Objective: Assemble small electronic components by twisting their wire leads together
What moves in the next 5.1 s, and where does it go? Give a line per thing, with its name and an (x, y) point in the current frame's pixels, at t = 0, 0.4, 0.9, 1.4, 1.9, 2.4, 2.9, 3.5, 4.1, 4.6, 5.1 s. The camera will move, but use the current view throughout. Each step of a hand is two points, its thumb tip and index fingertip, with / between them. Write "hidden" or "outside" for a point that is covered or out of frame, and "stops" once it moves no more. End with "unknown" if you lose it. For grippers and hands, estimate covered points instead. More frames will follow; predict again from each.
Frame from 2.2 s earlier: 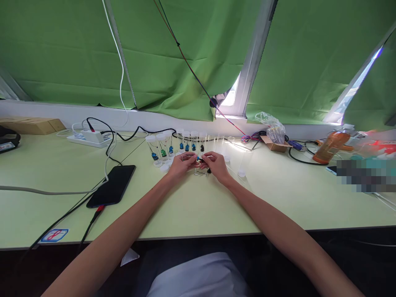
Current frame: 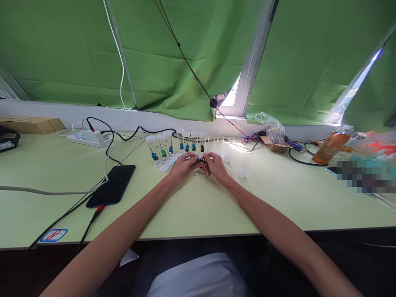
left hand: (201, 155)/(196, 157) (197, 154)/(194, 156) (197, 154)/(194, 156) (199, 156)/(197, 156) (199, 155)/(196, 155) (198, 156)/(195, 154) (199, 155)/(195, 153) (200, 155)/(196, 154) (202, 157)/(201, 157) (204, 159)/(204, 158) (202, 156)/(201, 156)

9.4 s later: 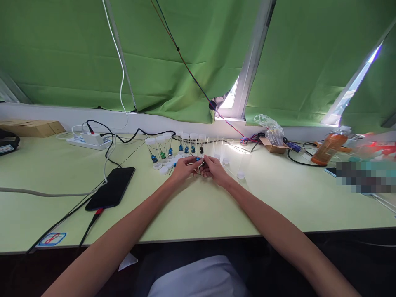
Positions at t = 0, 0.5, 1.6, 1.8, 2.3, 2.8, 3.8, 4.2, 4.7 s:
right hand: (202, 153)/(202, 162) (201, 154)/(202, 161) (200, 156)/(202, 160) (200, 155)/(202, 161) (203, 154)/(203, 162) (201, 154)/(202, 164) (204, 151)/(201, 170) (204, 152)/(201, 171) (203, 152)/(200, 163)

